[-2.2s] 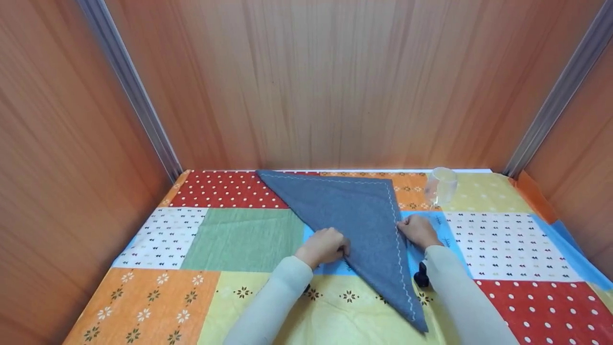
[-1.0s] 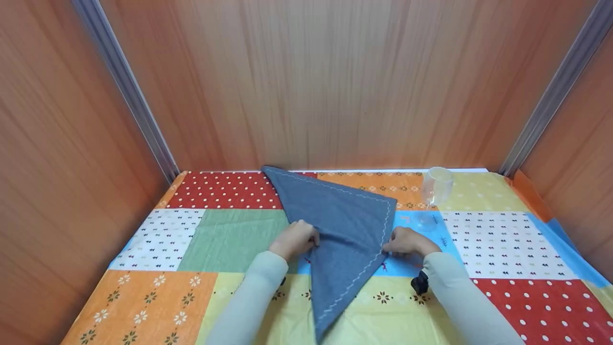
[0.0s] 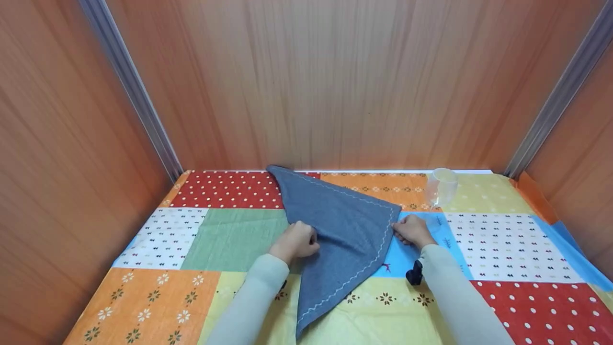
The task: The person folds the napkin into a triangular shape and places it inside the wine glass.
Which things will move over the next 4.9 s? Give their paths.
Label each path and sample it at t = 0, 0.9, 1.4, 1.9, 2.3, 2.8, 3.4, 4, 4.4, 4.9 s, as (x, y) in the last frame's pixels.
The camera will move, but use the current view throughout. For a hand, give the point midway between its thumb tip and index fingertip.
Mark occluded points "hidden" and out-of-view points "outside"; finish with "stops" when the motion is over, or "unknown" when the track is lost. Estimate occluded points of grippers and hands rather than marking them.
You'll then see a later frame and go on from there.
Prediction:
left hand: (306, 246) (309, 241) (297, 240) (289, 240) (289, 241) (289, 240) (289, 240) (289, 240) (290, 237) (282, 234)
right hand: (390, 229) (394, 237) (394, 251) (390, 254) (397, 223) (399, 235) (405, 249) (401, 246) (394, 238) (395, 251)

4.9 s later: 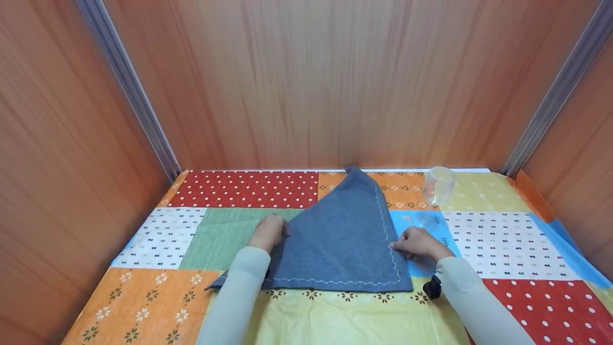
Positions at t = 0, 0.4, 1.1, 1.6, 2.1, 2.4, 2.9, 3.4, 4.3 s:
left hand: (281, 234) (279, 231) (278, 233) (284, 233) (286, 231) (285, 244) (285, 249) (285, 238) (283, 232)
right hand: (393, 250) (389, 256) (387, 235) (388, 251) (389, 249) (393, 238) (395, 242) (397, 250) (398, 251)

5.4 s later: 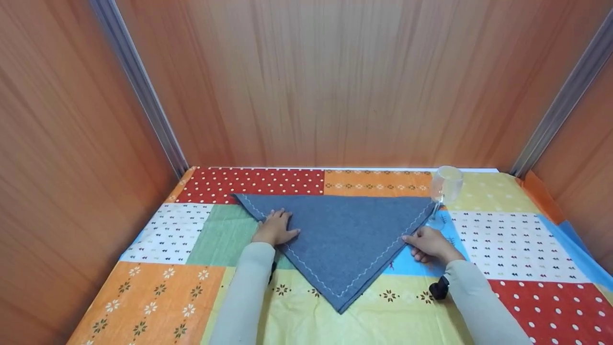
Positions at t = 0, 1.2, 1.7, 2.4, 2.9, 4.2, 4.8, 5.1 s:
left hand: (291, 222) (317, 290) (316, 289) (318, 283) (325, 287) (332, 293) (335, 301) (334, 299)
right hand: (403, 243) (403, 243) (383, 255) (350, 301) (346, 302) (340, 293) stops

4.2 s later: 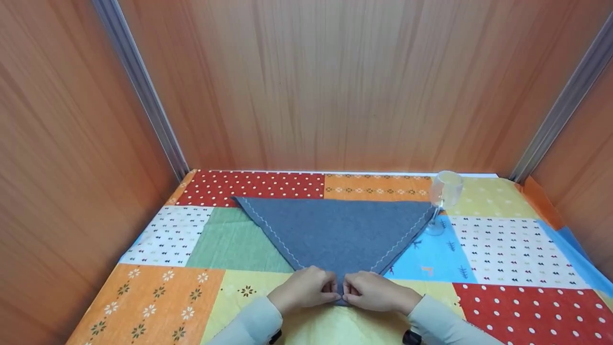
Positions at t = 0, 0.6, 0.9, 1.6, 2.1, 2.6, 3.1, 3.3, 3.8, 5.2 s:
left hand: (332, 297) (334, 305) (333, 303) (332, 288) (331, 283) (328, 282) (322, 289) (322, 292) (327, 292) (322, 270)
right hand: (340, 298) (339, 297) (339, 300) (341, 291) (340, 283) (341, 284) (340, 283) (340, 288) (345, 294) (341, 269)

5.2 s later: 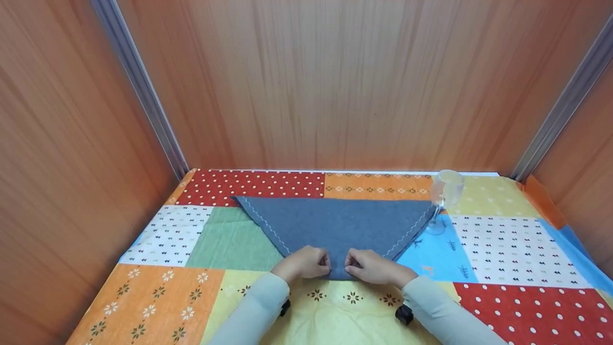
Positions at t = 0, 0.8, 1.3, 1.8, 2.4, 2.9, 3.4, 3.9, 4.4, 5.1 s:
gray-blue cloth napkin: (338, 235) (337, 234) (338, 234) (337, 235) (338, 235) (338, 233) (338, 230) (338, 232) (337, 244) (336, 253)
left hand: (322, 269) (323, 270) (318, 275) (321, 277) (323, 275) (323, 266) (319, 256) (319, 257) (316, 271) (316, 283)
right hand: (341, 269) (343, 269) (343, 270) (348, 278) (350, 279) (349, 270) (350, 256) (352, 259) (351, 274) (350, 287)

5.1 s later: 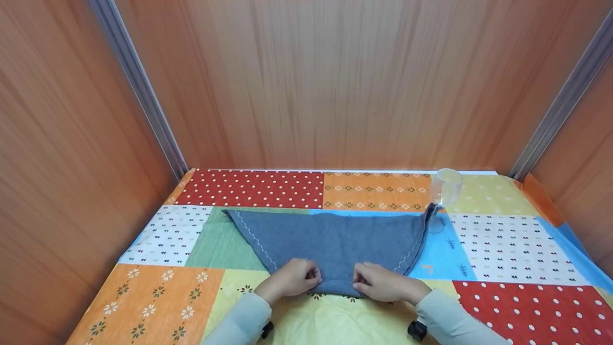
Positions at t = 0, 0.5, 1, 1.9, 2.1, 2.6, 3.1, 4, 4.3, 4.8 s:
left hand: (315, 282) (312, 289) (314, 293) (311, 279) (309, 275) (307, 267) (306, 274) (306, 287) (310, 287) (311, 291)
right hand: (349, 286) (350, 287) (351, 290) (358, 285) (358, 280) (361, 271) (362, 279) (363, 293) stops

